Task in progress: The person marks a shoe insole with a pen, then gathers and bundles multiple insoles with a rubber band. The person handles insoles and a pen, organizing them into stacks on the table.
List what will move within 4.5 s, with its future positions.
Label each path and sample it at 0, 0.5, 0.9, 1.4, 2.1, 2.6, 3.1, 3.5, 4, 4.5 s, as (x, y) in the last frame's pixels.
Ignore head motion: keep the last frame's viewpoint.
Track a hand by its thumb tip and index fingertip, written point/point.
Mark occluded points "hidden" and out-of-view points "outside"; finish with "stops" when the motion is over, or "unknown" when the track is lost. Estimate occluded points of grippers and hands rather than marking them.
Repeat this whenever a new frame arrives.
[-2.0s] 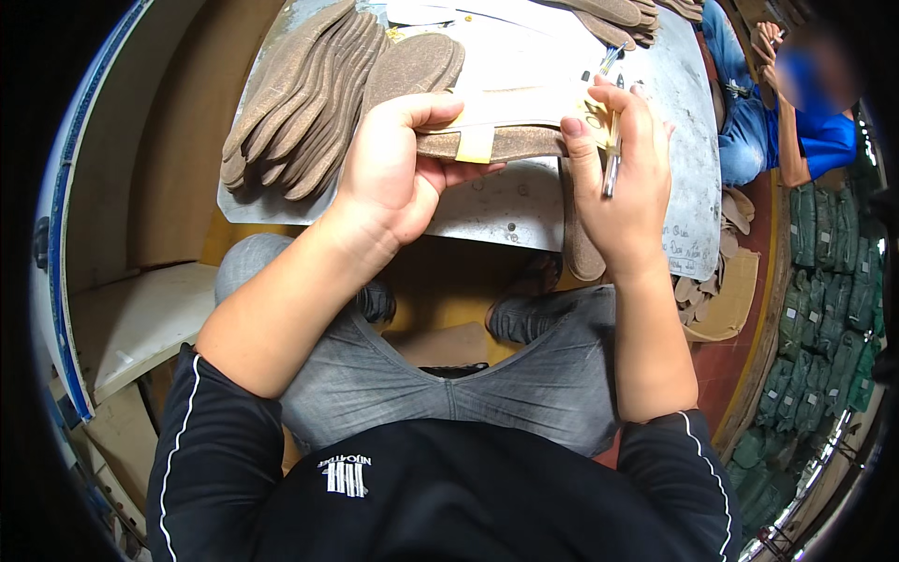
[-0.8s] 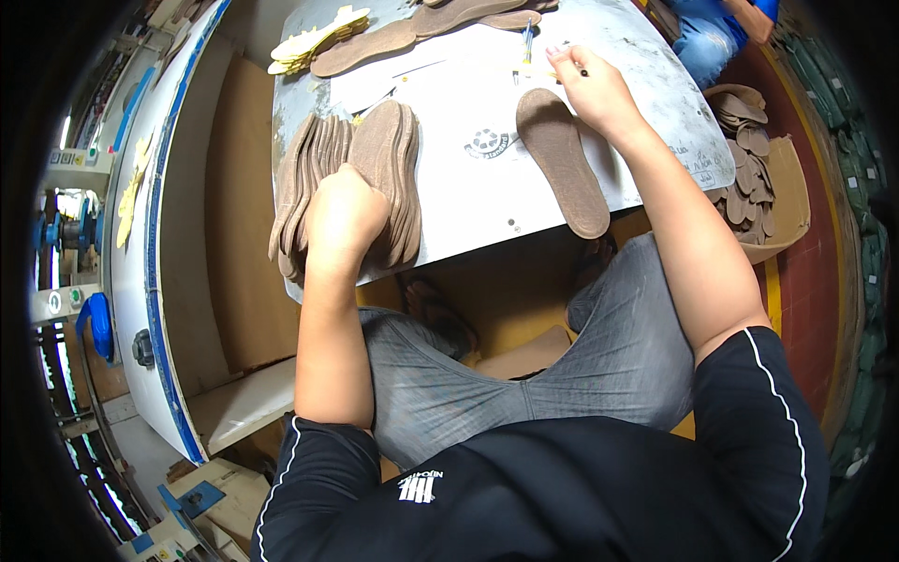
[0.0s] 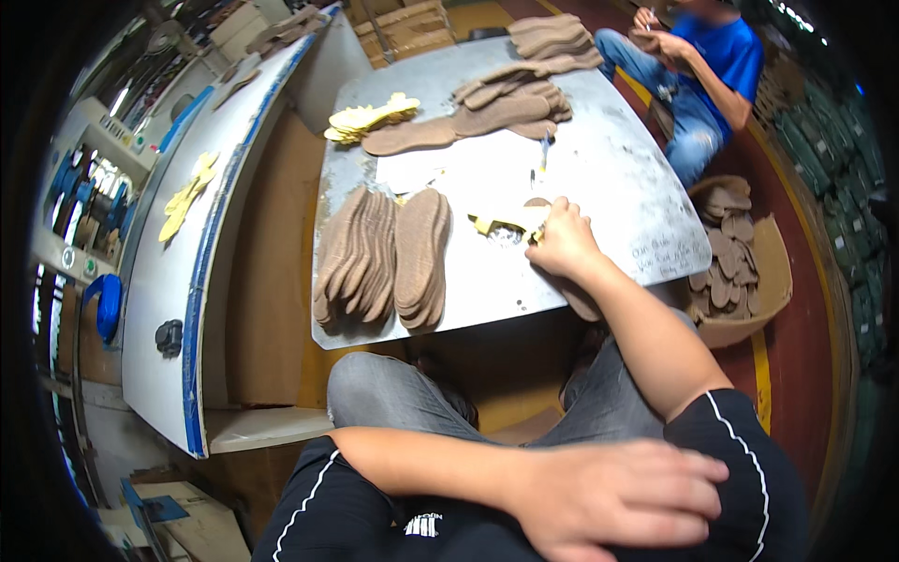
yellow insole template marked TARA 40: (511, 218) (523, 207) (512, 207) (505, 207) (509, 199) (524, 159) (456, 207) (479, 282) (457, 253) (436, 235)
brown insole: (565, 274) (568, 279) (568, 279) (564, 277) (566, 271) (533, 234) (452, 258) (480, 278) (462, 234) (440, 216)
clear pen wrapped with a rubber band: (535, 236) (551, 232) hidden hidden hidden hidden (526, 218) (530, 238) (532, 253) (495, 298)
left hand: outside/(697, 530) outside/(757, 548) outside/(756, 527) outside/(747, 517) outside/(743, 511) (440, 206)/(448, 193) (437, 220)/(498, 236) (486, 253)/(517, 254) (426, 221)/(463, 204) (402, 212)/(433, 186)
right hand: (533, 251)/(560, 212) (538, 245)/(570, 215) (528, 246)/(560, 211) (524, 245)/(554, 206) (525, 238)/(557, 200) (515, 206)/(546, 194) (486, 248)/(513, 171) (512, 293)/(492, 181) (499, 229)/(490, 200) (479, 319)/(445, 243)

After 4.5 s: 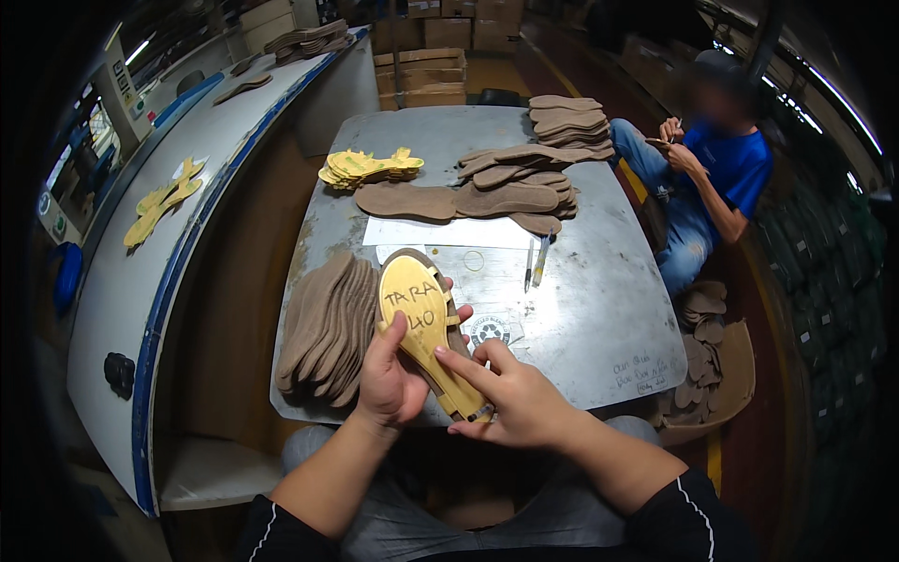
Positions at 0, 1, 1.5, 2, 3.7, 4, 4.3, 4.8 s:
brown insole: (448, 337) (421, 340) (419, 344) (418, 343) (440, 337) (442, 339) (438, 335) (429, 340)
clear pen wrapped with a rubber band: (480, 413) (487, 418) (488, 420) (482, 418) (510, 365) (508, 364) (506, 356) (486, 405)
left hand: (396, 307)/(431, 279) (375, 303)/(416, 261) (381, 308)/(416, 262) (384, 307)/(417, 263) (401, 311)/(417, 277) (406, 309)/(423, 276) (404, 306)/(418, 275) (403, 306)/(415, 279)
right hand: (458, 428)/(438, 351) (471, 419)/(444, 350) (474, 420)/(447, 349) (472, 418)/(444, 348) (472, 391)/(477, 357) (468, 403)/(468, 388) (464, 397)/(470, 355) (473, 413)/(451, 363)

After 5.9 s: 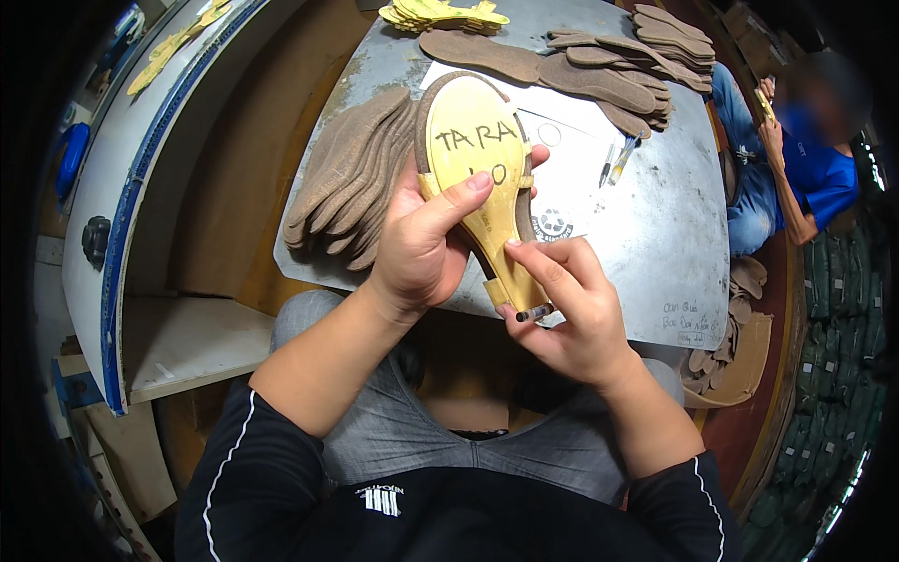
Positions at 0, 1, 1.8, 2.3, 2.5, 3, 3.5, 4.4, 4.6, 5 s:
yellow insole template marked TARA 40: (485, 194) (480, 195) (480, 194) (482, 204) (485, 208) (489, 210) (541, 265) (556, 279) stops
brown insole: (492, 197) (488, 197) (501, 195) (504, 204) (508, 208) (513, 211) (563, 276) (569, 293) stops
clear pen wrapped with a rubber band: (535, 313) (532, 312) (548, 291) (576, 258) (580, 254) (564, 264) (684, 241) (697, 270) stops
left hand: (485, 167)/(502, 121) (476, 168)/(496, 117) (474, 160)/(493, 115) (470, 161)/(490, 119) (476, 160)/(493, 128) (483, 162)/(504, 137) (548, 261)/(572, 199) (553, 292)/(581, 229) stops
right hand: (515, 310)/(512, 246) (515, 311)/(509, 248) (507, 301)/(535, 218) (522, 286)/(521, 266) (525, 281)/(522, 265) (520, 288)/(523, 270) (722, 199)/(652, 189) (638, 248)/(641, 256) stops

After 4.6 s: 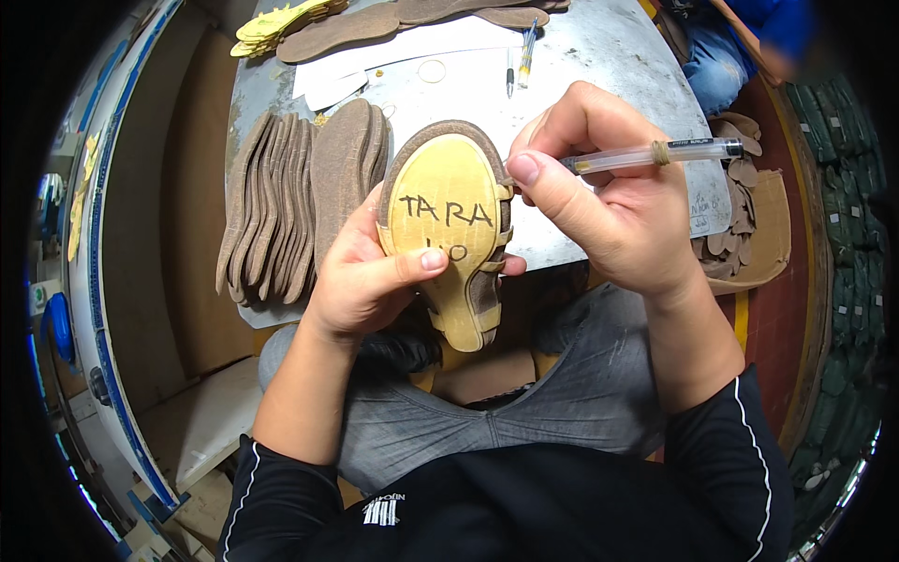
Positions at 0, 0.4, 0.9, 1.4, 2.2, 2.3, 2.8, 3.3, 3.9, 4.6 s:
yellow insole template marked TARA 40: (449, 239) (446, 240) (440, 245) (438, 236) (436, 238) (436, 239) (435, 244) (436, 247) (423, 231) (429, 229)
brown insole: (472, 247) (471, 249) (469, 252) (469, 242) (468, 243) (469, 243) (469, 248) (470, 252) (457, 237) (462, 234)
clear pen wrapped with a rubber band: (627, 159) (627, 151) (625, 151) (621, 138) (618, 167) (616, 167) (618, 162) (625, 163) (597, 158) (602, 149)
left hand: (443, 255)/(464, 166) (439, 260)/(465, 163) (433, 270)/(463, 171) (434, 250)/(468, 164) (427, 239)/(468, 165) (430, 237)/(469, 167) (422, 239)/(468, 176) (421, 244)/(467, 168) (418, 228)/(458, 154) (431, 231)/(454, 150)
right hand: (516, 167)/(538, 170) (521, 164)/(546, 169) (528, 166)/(552, 170) (524, 146)/(538, 152) (505, 168)/(517, 160) (505, 172)/(516, 160) (512, 166)/(527, 160) (522, 158)/(536, 160) (493, 170)/(506, 175) (501, 183)/(517, 185)

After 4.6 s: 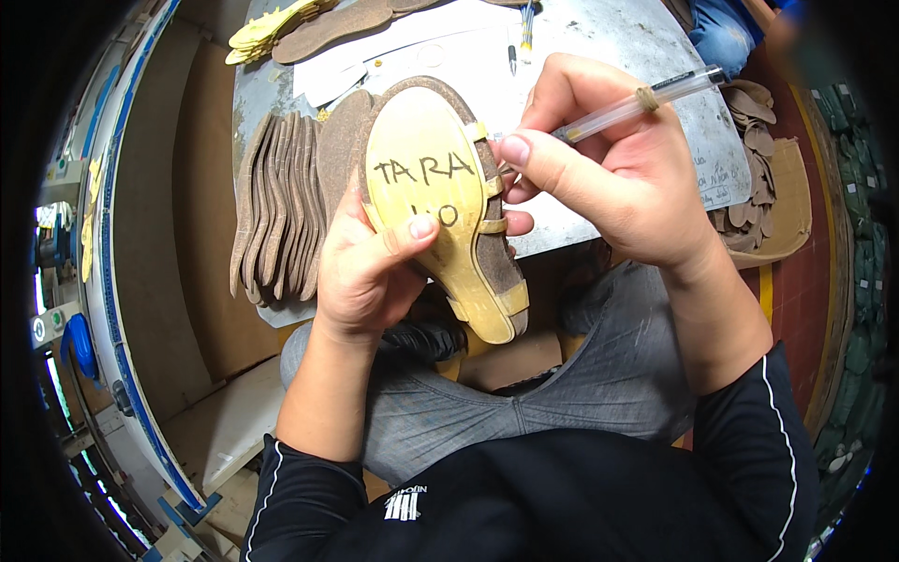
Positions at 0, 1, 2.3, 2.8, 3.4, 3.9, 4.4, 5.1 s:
clear pen wrapped with a rubber band: (611, 115) (603, 109) (598, 132) (600, 132) (600, 110) (580, 149) (587, 155) (580, 156)
left hand: (437, 215)/(458, 131) (418, 206)/(454, 132) (416, 192)/(440, 124) (407, 198)/(447, 131) (401, 192)/(431, 120) (412, 190)/(421, 113) (419, 198)/(424, 116) (420, 197)/(424, 117)
right hand: (505, 159)/(524, 160) (506, 131)/(525, 138) (491, 155)/(502, 151) (496, 152)/(507, 152) (502, 129)/(513, 136) (474, 187)/(493, 176) (480, 190)/(501, 182) (484, 189)/(505, 184)

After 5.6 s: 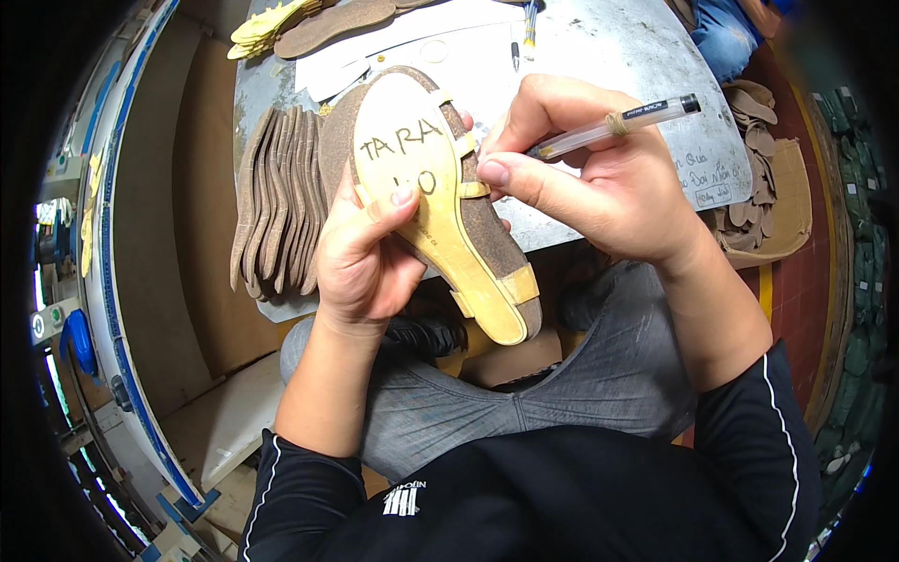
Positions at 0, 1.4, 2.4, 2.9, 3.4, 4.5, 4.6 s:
yellow insole template marked TARA 40: (427, 205) (440, 207) (450, 223) (448, 225) (447, 224) (452, 231) (452, 231)
brown insole: (465, 209) (467, 204) (472, 218) (472, 219) (469, 219) (476, 227) (476, 227)
clear pen wrapped with a rubber band: (590, 136) (578, 188) (565, 207) (575, 189) stops
left hand: (412, 180)/(419, 108) (403, 171)/(412, 110) (409, 166)/(429, 121) stops
right hand: (488, 174)/(509, 168) (497, 187)/(501, 164) (498, 190)/(496, 183) (506, 182)/(513, 176) (504, 182)/(510, 173) (509, 189)/(515, 182) (508, 188)/(515, 181)

